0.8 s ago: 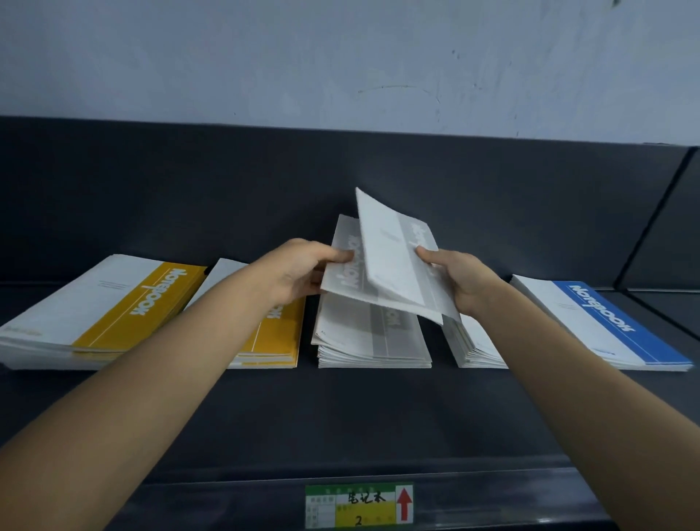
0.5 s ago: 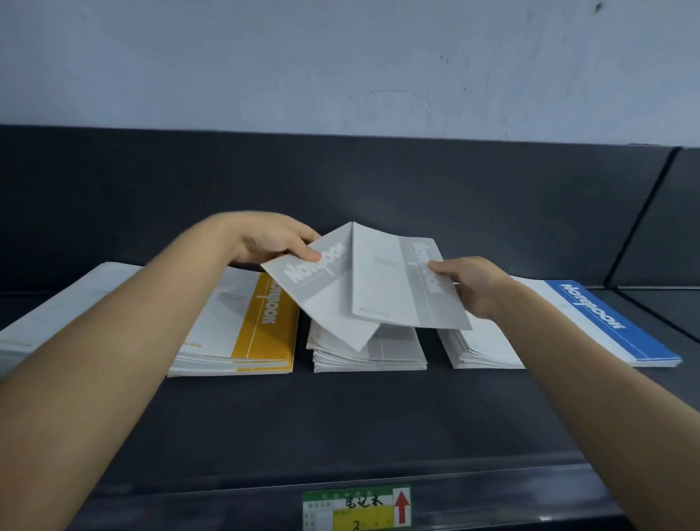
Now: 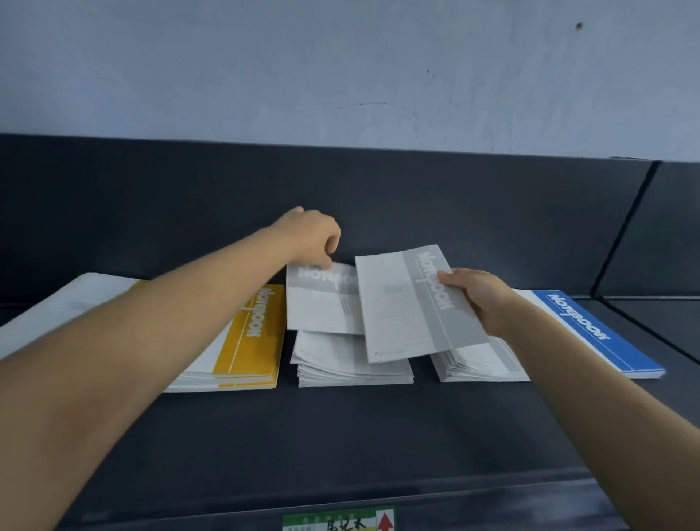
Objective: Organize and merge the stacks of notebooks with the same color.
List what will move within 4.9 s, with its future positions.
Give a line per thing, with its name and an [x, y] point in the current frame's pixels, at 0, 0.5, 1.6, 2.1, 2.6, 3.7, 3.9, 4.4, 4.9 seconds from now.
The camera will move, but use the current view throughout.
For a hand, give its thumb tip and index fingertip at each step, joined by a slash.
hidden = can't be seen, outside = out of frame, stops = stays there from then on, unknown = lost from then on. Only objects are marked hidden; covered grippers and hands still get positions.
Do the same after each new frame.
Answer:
gray and white notebook: [327, 298] [366, 303] hidden hidden hidden hidden hidden hidden hidden
gray and white notebook: [416, 303] [453, 307] [363, 339] hidden hidden hidden hidden hidden hidden
stack of gray notebooks: [350, 359] [350, 359] [349, 348] [353, 340] [356, 274] [358, 277] [359, 277] [360, 320] [363, 342]
left hand: [333, 263]/[330, 255] [349, 315]/[365, 316] [347, 308]/[321, 301] [343, 311]/[337, 300] [338, 267]/[334, 239] [341, 257]/[340, 242] [347, 301]/[336, 261] [342, 308]/[316, 296] [330, 303]/[307, 274]
right hand: [437, 278]/[434, 284] [464, 273]/[466, 284] [366, 317]/[385, 324] [355, 306]/[387, 310] [364, 249]/[369, 251] [356, 271]/[361, 256] [355, 292]/[358, 273] [354, 313]/[362, 296] [353, 324]/[386, 279]

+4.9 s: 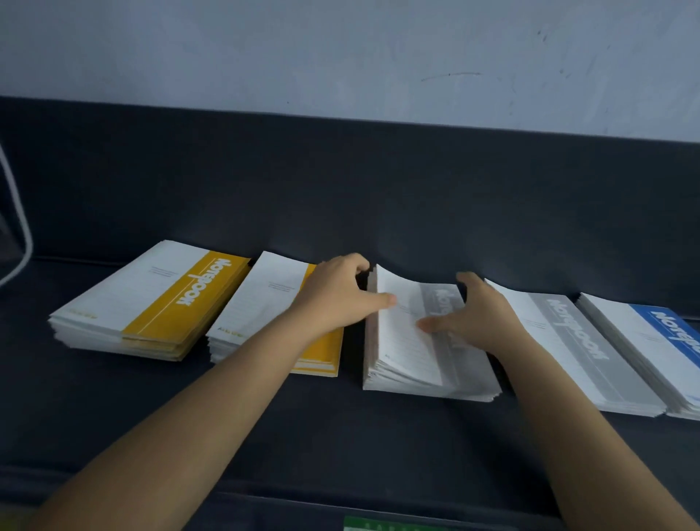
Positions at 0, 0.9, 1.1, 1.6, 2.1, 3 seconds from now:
stack of yellow notebooks: [153, 299] [153, 299] [153, 299] [161, 299] [177, 302] [174, 302]
left hand: [395, 295]/[370, 261] [271, 279]/[284, 305] [268, 271]/[273, 282] [156, 267]/[142, 261] [146, 291]/[153, 293] [164, 287]/[170, 282]
right hand: [416, 320]/[455, 274] [290, 299]/[318, 305] [277, 301]/[325, 297] [148, 288]/[179, 286] [150, 283]/[216, 279] [166, 278]/[203, 251]

